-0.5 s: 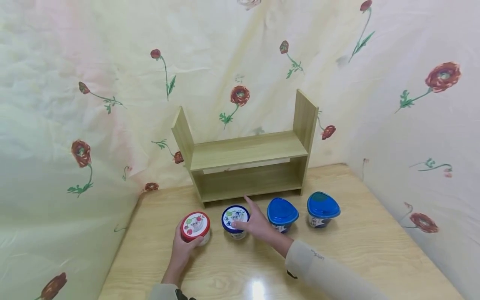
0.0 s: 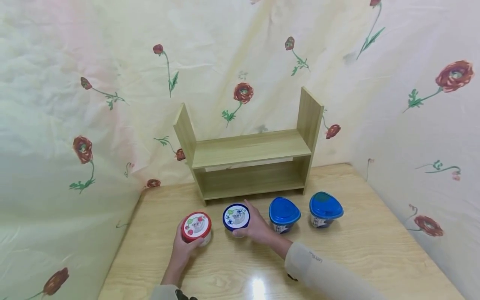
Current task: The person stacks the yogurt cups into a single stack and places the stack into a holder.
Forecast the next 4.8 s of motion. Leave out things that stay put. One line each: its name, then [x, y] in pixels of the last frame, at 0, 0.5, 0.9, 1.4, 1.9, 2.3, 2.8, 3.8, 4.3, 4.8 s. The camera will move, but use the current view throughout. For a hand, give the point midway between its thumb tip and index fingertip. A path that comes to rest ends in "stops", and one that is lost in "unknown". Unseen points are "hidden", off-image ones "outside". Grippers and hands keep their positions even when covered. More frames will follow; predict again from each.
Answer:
round yogurt cup with navy-rimmed white lid: [236, 219] [237, 220] [236, 219] [231, 213] [219, 207] [204, 208] [193, 214] stops
right hand: [248, 216] [247, 218] [245, 218] [239, 210] [227, 204] [214, 205] [201, 211] [199, 212] [203, 211] [225, 210]

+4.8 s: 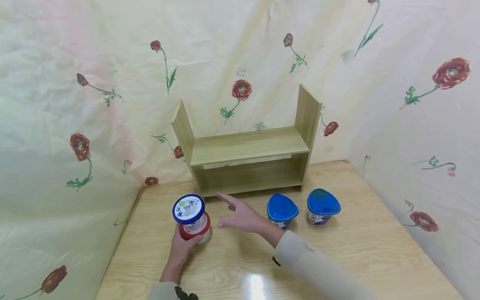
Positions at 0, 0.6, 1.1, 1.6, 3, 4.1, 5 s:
yogurt cup with blue triangular lid: [282, 211] [282, 211] [282, 211] [281, 210] [281, 210] [276, 207] [266, 203]
right hand: [223, 207] [258, 196] [283, 199] [287, 203] [289, 204] [284, 201] unknown

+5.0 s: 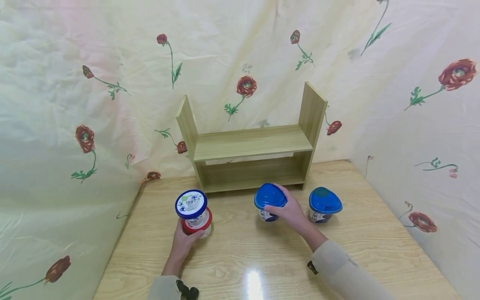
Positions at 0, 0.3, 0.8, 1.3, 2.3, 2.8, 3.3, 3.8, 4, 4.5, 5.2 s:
yogurt cup with blue triangular lid: [269, 200] [266, 199] [256, 193] [244, 189] [209, 181] [195, 183] [188, 187] [185, 190] stops

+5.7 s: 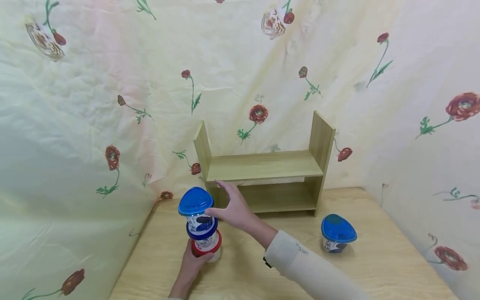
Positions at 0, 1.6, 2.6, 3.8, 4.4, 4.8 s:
right hand: [218, 195] [331, 215] [347, 229] [349, 228] [347, 225] [343, 223]

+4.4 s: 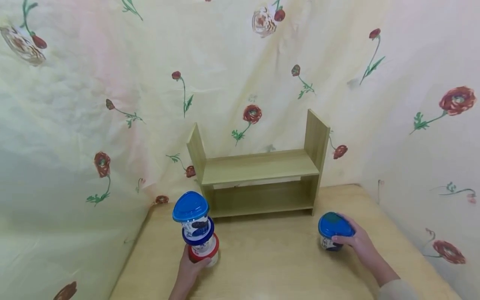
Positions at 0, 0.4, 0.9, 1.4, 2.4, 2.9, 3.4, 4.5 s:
yogurt cup with green-marked blue triangular lid: [335, 230] [331, 229] [316, 216] [299, 203] [253, 176] [224, 171] [197, 173] [182, 182]
right hand: [343, 224] [339, 222] [325, 209] [306, 194] [259, 166] [231, 160] [205, 161] [188, 172]

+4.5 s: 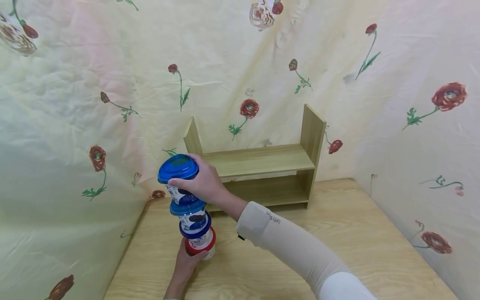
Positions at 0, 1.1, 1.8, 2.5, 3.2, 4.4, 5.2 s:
right hand: [185, 166] [185, 170] [186, 169] [207, 158] [248, 152] [315, 162] [319, 159]

